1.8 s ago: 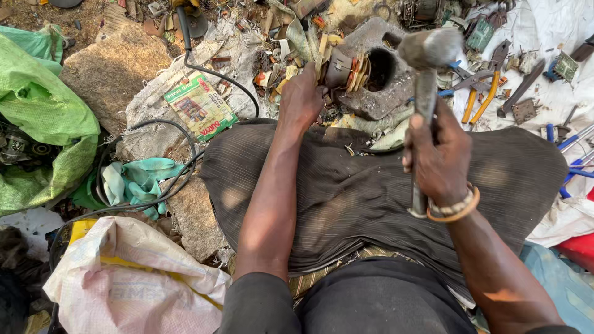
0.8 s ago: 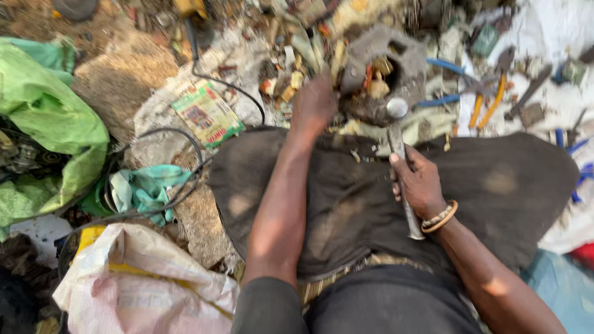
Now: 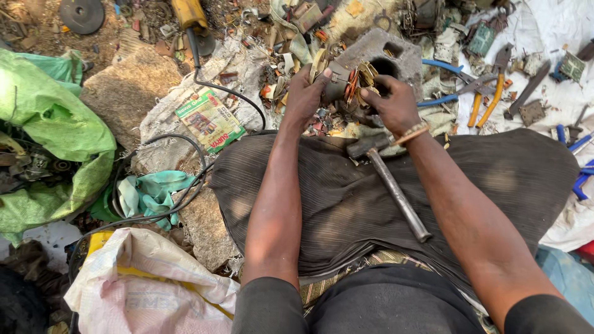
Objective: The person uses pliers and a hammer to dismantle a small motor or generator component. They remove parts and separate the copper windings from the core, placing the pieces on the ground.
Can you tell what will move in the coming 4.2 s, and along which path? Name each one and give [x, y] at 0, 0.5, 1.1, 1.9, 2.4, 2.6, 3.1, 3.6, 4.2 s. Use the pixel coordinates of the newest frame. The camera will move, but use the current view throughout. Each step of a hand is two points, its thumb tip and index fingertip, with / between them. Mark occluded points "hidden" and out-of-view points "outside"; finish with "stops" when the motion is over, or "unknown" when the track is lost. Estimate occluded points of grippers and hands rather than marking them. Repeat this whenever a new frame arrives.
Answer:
motor component with copper windings: [338, 82] [334, 77] [329, 74] [332, 80] [329, 77] [332, 81] [331, 84] [333, 86] [264, 63]
yellowish plastic end piece: [368, 80] [364, 93] [363, 103] [381, 97] [378, 96] [394, 83] [393, 94] [385, 107] [435, 117]
left hand: [329, 71]/[318, 69] [326, 68]/[323, 69] [324, 60]/[320, 61] [325, 66]/[322, 73] [324, 65]/[321, 71] [329, 65]/[321, 73] [325, 64]/[315, 65] [330, 67]/[312, 88] [250, 50]/[253, 57]
right hand: [355, 90]/[372, 73] [359, 102]/[356, 91] [372, 100]/[368, 97] [367, 99]/[376, 97] [362, 108]/[364, 101] [379, 92]/[385, 80] [385, 95]/[396, 87] [392, 98]/[385, 87] [431, 103]/[440, 104]

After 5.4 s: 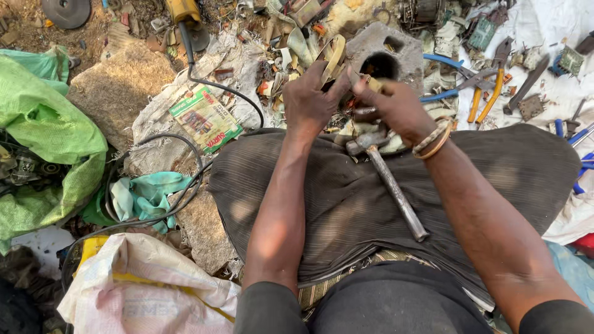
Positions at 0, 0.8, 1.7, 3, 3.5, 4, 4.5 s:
metal-handled hammer: [388, 178] [388, 178] [388, 178] [388, 178] [388, 173] [395, 165] [375, 99]
motor component with copper windings: [339, 76] [282, 69] [286, 66] [327, 62] [356, 72] [356, 71] [345, 73]
yellowish plastic end piece: [369, 85] [425, 92] outside hidden hidden hidden hidden
left hand: [349, 66]/[331, 57] [255, 58]/[261, 48] [268, 50]/[270, 53] [301, 50]/[311, 44] [350, 87]/[345, 71] [350, 91]/[344, 68] [335, 93]/[332, 88]
right hand: [369, 81]/[364, 92] [428, 99]/[419, 101] [436, 58]/[425, 14] [409, 218]/[420, 202] [404, 208]/[396, 184] [391, 185]/[394, 164] [376, 119]/[391, 102]

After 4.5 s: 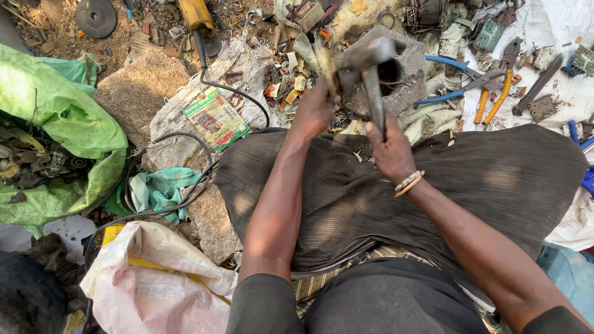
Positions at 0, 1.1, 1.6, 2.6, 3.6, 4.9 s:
metal-handled hammer: [374, 100] [416, 80] [385, 170] [384, 159] stops
motor component with copper windings: [345, 76] [344, 75] [334, 78] [342, 78] [214, 48] [208, 45]
left hand: [336, 95]/[333, 90] [340, 97]/[330, 86] [332, 78]/[316, 81] [338, 85]/[327, 74] [213, 54]/[203, 54] [212, 50]/[205, 50]
right hand: [373, 118]/[390, 103] [392, 107]/[414, 81] [383, 185]/[379, 175] [366, 49]/[365, 51] [329, 2]/[327, 6] [334, 71]/[343, 67]

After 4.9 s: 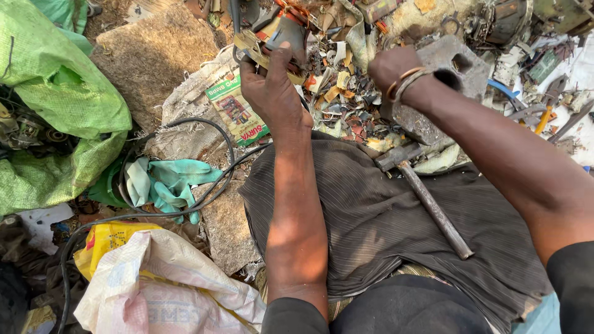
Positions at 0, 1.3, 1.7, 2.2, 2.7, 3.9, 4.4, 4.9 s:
right hand: [380, 84]/[392, 82] [377, 104]/[379, 101] [370, 83]/[375, 82] [372, 78]/[384, 78] [371, 87]/[381, 88] [374, 77]/[389, 82] [381, 71]/[395, 76] [399, 88]/[383, 76]

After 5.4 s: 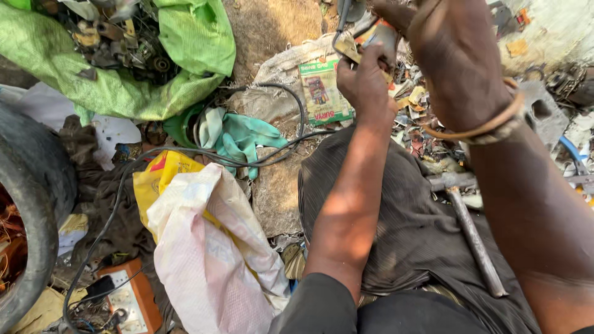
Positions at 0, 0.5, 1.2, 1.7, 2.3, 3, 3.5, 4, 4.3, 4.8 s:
left hand: [379, 42]/[366, 42] [366, 44]/[356, 40] [377, 43]/[366, 42] [379, 43]/[364, 40] [384, 40]/[370, 38] [381, 42]/[369, 40] stops
right hand: [439, 64]/[430, 53] [450, 134]/[441, 132] [464, 131]/[467, 135] [404, 128]/[408, 124] [448, 126]/[452, 126] [466, 130]/[470, 130] [443, 113]/[447, 116] [442, 98]/[443, 96] [458, 98]/[457, 96] [560, 58]/[523, 67]

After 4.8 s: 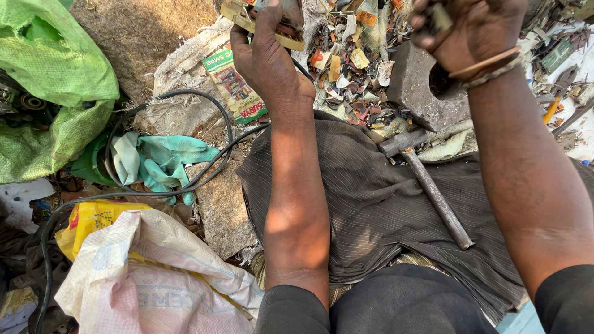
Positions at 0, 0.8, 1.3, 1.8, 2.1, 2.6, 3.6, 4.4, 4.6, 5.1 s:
motor component with copper windings: [271, 17] outside [290, 18] [316, 35] [370, 55] [485, 108] [411, 86] [395, 84] [402, 90] [377, 69]
curved dark gray core piece: hidden hidden hidden hidden hidden [469, 130] [421, 140] [431, 167] [433, 177] [439, 175]
left hand: [272, 14]/[259, 7] [273, 5]/[258, 5] [298, 26]/[283, 26] [316, 39]/[303, 39] [362, 52]/[356, 46] [465, 134]/[456, 103] [392, 74]/[393, 68] [370, 71]/[373, 68] [392, 73]/[383, 67] [354, 52]/[353, 54]
right hand: outside [410, 22]/[408, 22] [421, 125]/[451, 78] [405, 293]/[403, 262] [426, 299]/[419, 285] [499, 143]/[469, 127] [432, 140]/[431, 124] [443, 171]/[444, 153] [436, 172]/[430, 155] [415, 173]/[426, 187]

